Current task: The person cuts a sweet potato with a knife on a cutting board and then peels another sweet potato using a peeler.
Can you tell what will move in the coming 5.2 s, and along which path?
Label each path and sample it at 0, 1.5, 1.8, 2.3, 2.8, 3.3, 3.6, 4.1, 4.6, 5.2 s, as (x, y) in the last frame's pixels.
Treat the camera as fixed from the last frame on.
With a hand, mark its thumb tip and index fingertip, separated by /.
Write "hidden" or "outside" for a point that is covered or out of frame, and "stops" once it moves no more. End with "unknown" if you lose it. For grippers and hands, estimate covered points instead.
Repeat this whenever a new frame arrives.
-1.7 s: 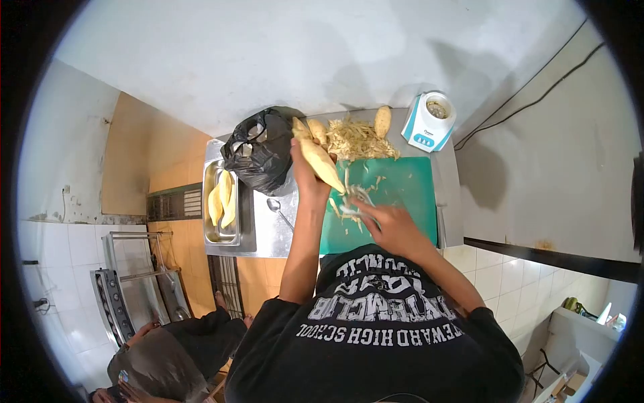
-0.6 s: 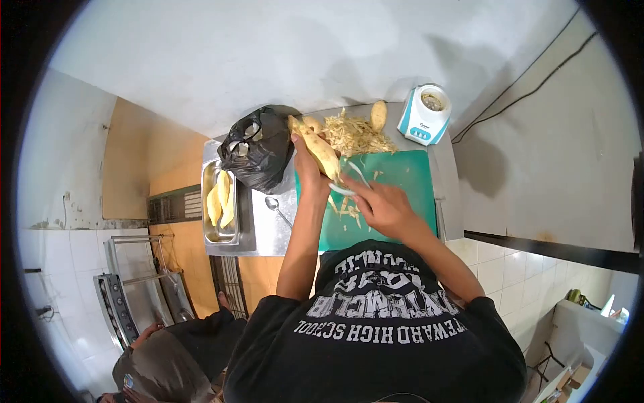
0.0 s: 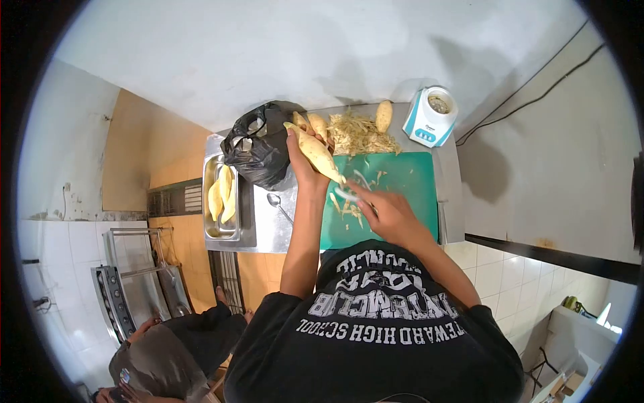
white Y-shaped peeler: (353, 188) (345, 168) (359, 197) (358, 202) (360, 195) (359, 194) (351, 162) (364, 198) (355, 195) (342, 174)
left hand: (288, 129)/(305, 127) (293, 130)/(314, 127) (282, 133)/(301, 127) (289, 125)/(302, 119) (297, 120)/(308, 122) (287, 126)/(305, 122) (301, 130)/(319, 124) (277, 135)/(296, 125) (276, 129)/(299, 129) (288, 132)/(306, 134)
right hand: (361, 202)/(350, 181) (355, 186)/(344, 161) (367, 206)/(356, 187) (365, 212)/(356, 194) (366, 206)/(357, 190) (368, 204)/(360, 188) (362, 179)/(354, 162) (371, 214)/(363, 197) (362, 208)/(353, 193) (355, 191)/(346, 174)

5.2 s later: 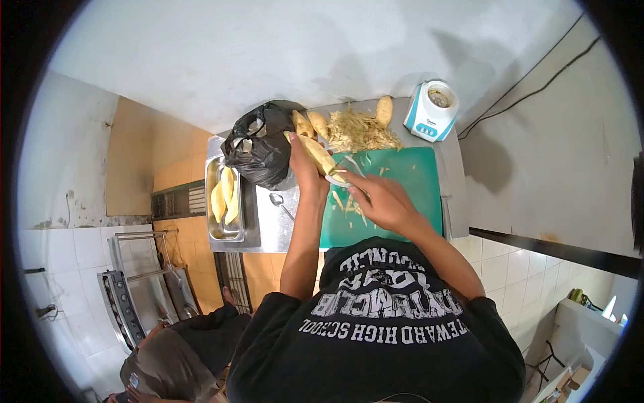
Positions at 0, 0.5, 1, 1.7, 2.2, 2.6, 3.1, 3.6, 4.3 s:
peeled yellow sweet potato: (316, 154) (320, 150) (322, 151) (302, 154) (339, 146) (368, 159) (361, 182) (340, 168) (321, 141)
white Y-shaped peeler: (343, 172) (344, 164) (348, 164) (365, 196) (376, 166) (386, 115) (377, 140) (342, 150) (356, 183)
left hand: (287, 132)/(306, 133) (297, 126)/(314, 131) (294, 129)/(314, 123) (272, 136)/(292, 128) (336, 153)/(335, 137) (350, 154)/(352, 133) (338, 149)/(353, 156) (320, 143)/(342, 140) (300, 121)/(318, 119)
right hand: (356, 190)/(347, 172) (356, 181)/(345, 159) (361, 182)/(351, 162) (372, 211)/(363, 192) (386, 181)/(381, 158) (394, 140)/(388, 108) (383, 143)/(380, 131) (357, 158)/(351, 131) (364, 195)/(358, 170)

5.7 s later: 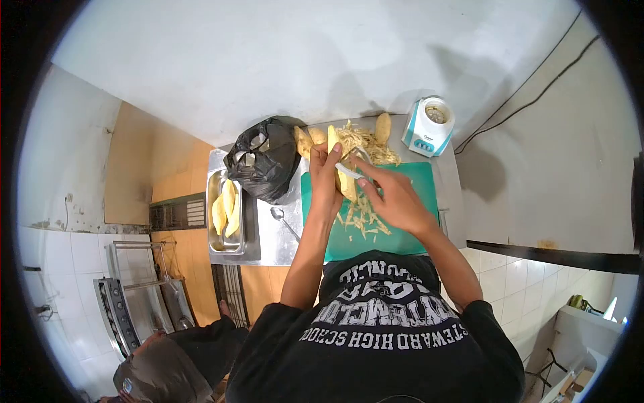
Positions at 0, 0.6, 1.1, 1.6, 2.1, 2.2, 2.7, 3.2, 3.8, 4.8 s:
peeled yellow sweet potato: (341, 166) (329, 160) (325, 164) (322, 163) (317, 165) (327, 166) (321, 166) (326, 171) (326, 165) (333, 168)
white Y-shaped peeler: (352, 164) (356, 177) (358, 186) (352, 187) (354, 191) (345, 177) (355, 186) (355, 202) (348, 189) (344, 176)
left hand: (334, 143)/(332, 144) (313, 139)/(318, 141) (306, 143)/(315, 142) (305, 145)/(309, 147) (301, 144)/(304, 147) (311, 146)/(314, 150) (298, 145)/(308, 146) (301, 154)/(317, 150) (303, 144)/(324, 142) (305, 145)/(328, 142)
right hand: (363, 181)/(356, 155) (364, 196)/(357, 173) (365, 202)/(358, 180) (360, 204)/(352, 179) (362, 208)/(355, 186) (355, 195)/(348, 171) (361, 203)/(353, 181) (366, 217)/(357, 195) (356, 203)/(348, 181) (356, 198)/(349, 176)

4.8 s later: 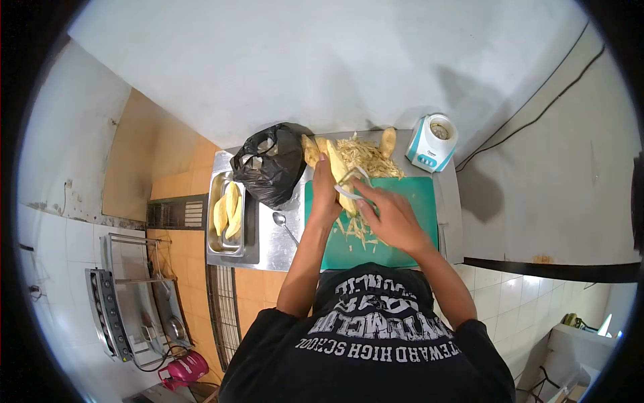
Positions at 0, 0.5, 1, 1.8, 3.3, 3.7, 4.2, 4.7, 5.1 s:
peeled yellow sweet potato: (340, 175) (324, 172) (322, 173) (325, 177) (324, 178) (342, 192) (340, 186) (320, 179) (318, 179)
white Y-shaped peeler: (352, 183) (362, 203) (356, 218) (356, 213) (361, 203) (352, 194) (351, 187) (356, 206) (356, 219)
left hand: (316, 151)/(337, 150) (305, 150)/(324, 149) (300, 147)/(319, 147) (304, 153)/(323, 155) (306, 148)/(320, 154) (326, 157)/(338, 164) (322, 150)/(339, 157) (294, 146)/(313, 151) (291, 146)/(307, 148)
right hand: (363, 205)/(356, 183) (371, 221)/(363, 199) (362, 228)/(355, 207) (363, 223)/(357, 204) (369, 218)/(364, 199) (362, 209)/(354, 189) (360, 203)/(353, 181) (364, 221)/(357, 200) (363, 228)/(355, 209)

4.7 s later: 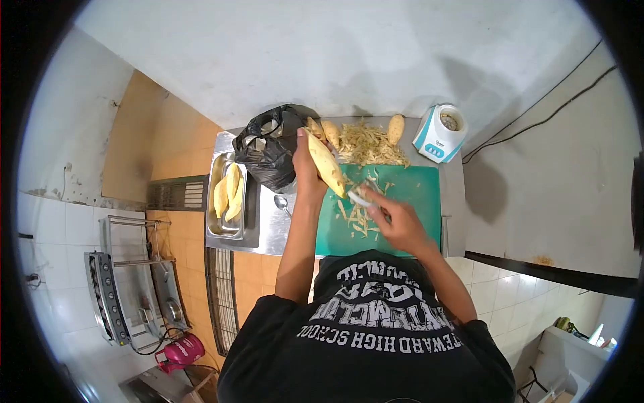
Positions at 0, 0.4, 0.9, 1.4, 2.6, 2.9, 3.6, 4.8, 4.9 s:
peeled yellow sweet potato: (325, 163) (323, 163) (337, 172) (322, 166) (324, 165) (323, 165) (325, 161) (313, 171) (305, 170)
white Y-shaped peeler: (362, 193) (361, 207) (354, 186) (368, 209) (350, 196) (358, 193) (347, 183) (345, 201) (352, 211)
left hand: (300, 128)/(319, 134) (297, 128)/(313, 130) (315, 139)/(332, 140) (293, 135)/(312, 135) (292, 135)/(313, 140) (294, 132)/(315, 140) (294, 136)/(315, 139) (281, 141)/(302, 146) (274, 140)/(295, 144)
right hand: (369, 209)/(363, 187) (368, 216)/(360, 196) (364, 201)/(356, 178) (375, 219)/(368, 200) (359, 206)/(350, 188) (369, 205)/(361, 184) (361, 199)/(351, 178) (355, 211)/(345, 190) (362, 220)/(352, 202)

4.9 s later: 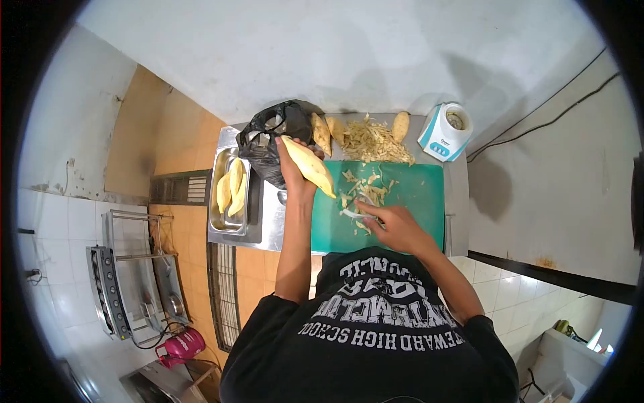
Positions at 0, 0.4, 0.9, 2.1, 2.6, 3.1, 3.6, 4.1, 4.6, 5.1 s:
peeled yellow sweet potato: (309, 166) (331, 169) (322, 163) (338, 169) (323, 160) (314, 158) (330, 164) stops
white Y-shaped peeler: (356, 209) (345, 183) (346, 177) (363, 175) (362, 193) (355, 204) (353, 192) (350, 188) (349, 181) (352, 183)
left hand: (278, 136)/(299, 140) (302, 135)/(322, 143) (290, 133)/(311, 139) (315, 138)/(334, 144) (298, 131)/(315, 128) (287, 126)/(306, 123) (305, 135)/(322, 132) (295, 133)/(310, 128) (306, 133)/(314, 133) (306, 135)/(313, 142)
right hand: (366, 218)/(356, 199) (357, 198)/(348, 177) (356, 193)/(348, 171) (373, 188)/(366, 164) (370, 208)/(361, 186) (366, 216)/(357, 196) (363, 205)/(355, 185) (360, 202)/(351, 179) (358, 195)/(350, 174) (365, 200)/(356, 177)

